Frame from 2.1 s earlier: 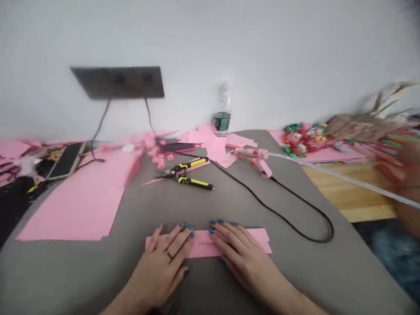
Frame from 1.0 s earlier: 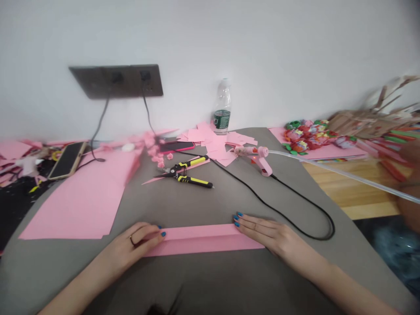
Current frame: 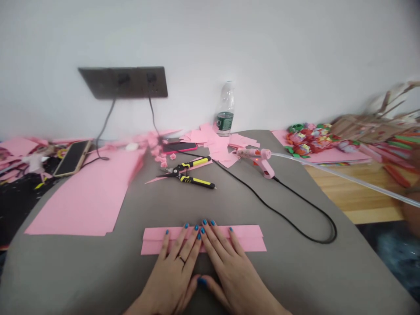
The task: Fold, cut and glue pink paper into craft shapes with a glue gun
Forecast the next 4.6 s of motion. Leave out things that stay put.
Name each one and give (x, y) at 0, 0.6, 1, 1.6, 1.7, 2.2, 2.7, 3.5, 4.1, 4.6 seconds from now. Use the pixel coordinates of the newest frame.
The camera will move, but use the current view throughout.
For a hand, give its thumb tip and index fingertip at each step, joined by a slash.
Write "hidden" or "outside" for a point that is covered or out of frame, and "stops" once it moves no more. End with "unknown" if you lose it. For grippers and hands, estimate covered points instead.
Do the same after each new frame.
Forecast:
folded pink paper strip: (203, 240) (206, 239) (207, 239) (205, 246) (205, 247) (204, 249) (205, 247) (206, 216) (204, 215) (203, 209)
left hand: (192, 262)/(202, 238) (148, 265)/(158, 242) (154, 230)/(158, 226) (165, 244)/(185, 241) (163, 253)/(184, 244) (194, 281)/(189, 249) (143, 273)/(153, 247) (171, 216)/(184, 210) (178, 212)/(182, 213) (175, 200)/(182, 200)
right hand: (202, 271)/(198, 236) (264, 261)/(254, 232) (249, 238)/(241, 232) (223, 239)/(220, 248) (227, 247)/(219, 255) (197, 278)/(187, 242) (258, 267)/(248, 237) (238, 208)/(234, 203) (222, 221)/(217, 222) (224, 218)/(215, 220)

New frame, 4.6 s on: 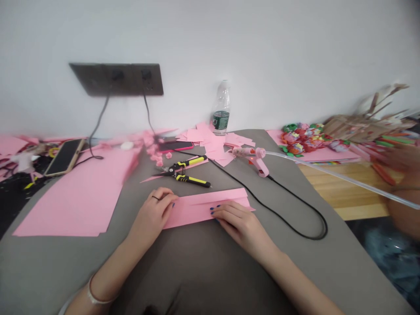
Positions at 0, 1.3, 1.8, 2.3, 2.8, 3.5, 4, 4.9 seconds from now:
left hand: (170, 200)/(178, 200) (183, 224)/(185, 204) (187, 232)/(187, 203) (191, 237)/(187, 204) (190, 236)/(188, 204) (189, 238)/(186, 204) (189, 238)/(189, 205) (195, 239)/(194, 206)
right hand: (219, 217)/(211, 219) (210, 204)/(209, 207) (212, 205)/(209, 206) (211, 203)/(208, 204) (208, 207)/(198, 207) (208, 229)/(196, 210) (218, 201)/(218, 204) (205, 220)/(193, 216)

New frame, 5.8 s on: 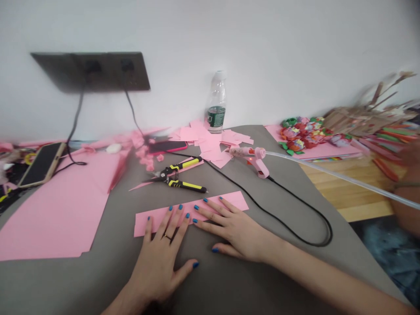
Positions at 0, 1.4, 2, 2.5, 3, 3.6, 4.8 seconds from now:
left hand: (191, 253)/(191, 217) (193, 256)/(188, 216) (135, 263)/(143, 233) (164, 212)/(172, 206) (168, 223)/(183, 220) (178, 256)/(184, 227) (131, 260)/(148, 235)
right hand: (212, 248)/(193, 223) (195, 212)/(188, 191) (195, 214)/(188, 192) (203, 210)/(188, 206) (212, 212)/(208, 217) (193, 258)/(180, 226) (251, 233)/(239, 211)

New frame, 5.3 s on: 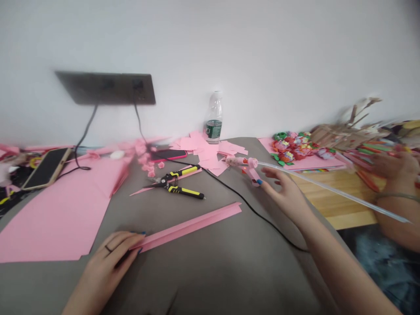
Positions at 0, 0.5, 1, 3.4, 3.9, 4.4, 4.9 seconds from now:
folded pink paper strip: (189, 227) (189, 225) (206, 224) (195, 213) stops
pink hot glue gun: (245, 165) (300, 175) (223, 239) (280, 218) (184, 258) (182, 254) (182, 253)
left hand: (137, 247)/(142, 238) (134, 241)/(137, 244) (147, 236)/(159, 233) (147, 237)/(154, 234) (141, 242)/(152, 237) stops
right hand: (259, 182)/(259, 172) (282, 189)/(285, 187) (229, 250)/(224, 266) (282, 246)/(272, 239) (191, 268)/(201, 283) (188, 268)/(193, 281) (188, 265)/(194, 279)

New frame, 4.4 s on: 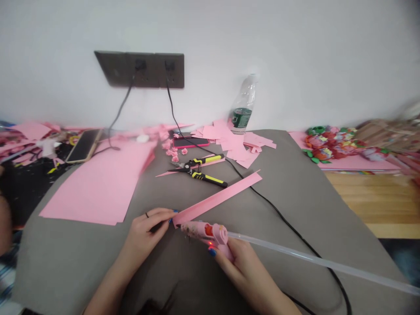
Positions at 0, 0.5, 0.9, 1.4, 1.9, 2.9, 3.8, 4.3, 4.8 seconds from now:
pink hot glue gun: (207, 234) (208, 232) (215, 227) (226, 220) (237, 213) (255, 205) (268, 197) (281, 192) (287, 189)
right hand: (211, 247)/(215, 260) (212, 244)/(216, 258) (218, 240)/(225, 256) (229, 233)/(242, 252) (240, 226)/(255, 244) (258, 216)/(274, 235) (271, 209)/(285, 227) (282, 202)/(294, 223) (290, 199)/(300, 218)

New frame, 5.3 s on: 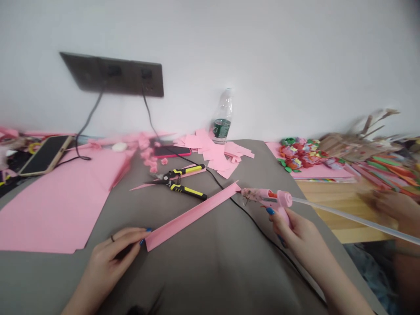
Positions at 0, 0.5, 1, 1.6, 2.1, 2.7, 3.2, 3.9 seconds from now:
pink hot glue gun: (270, 199) (271, 198) (245, 220) (202, 242) (204, 238) (220, 230) (229, 226) (263, 210)
right hand: (269, 211)/(278, 229) (271, 210)/(281, 228) (247, 231)/(259, 259) (205, 253)/(209, 268) (207, 251)/(215, 268) (222, 243)/(236, 263) (231, 238)/(248, 261) (262, 221)/(272, 247)

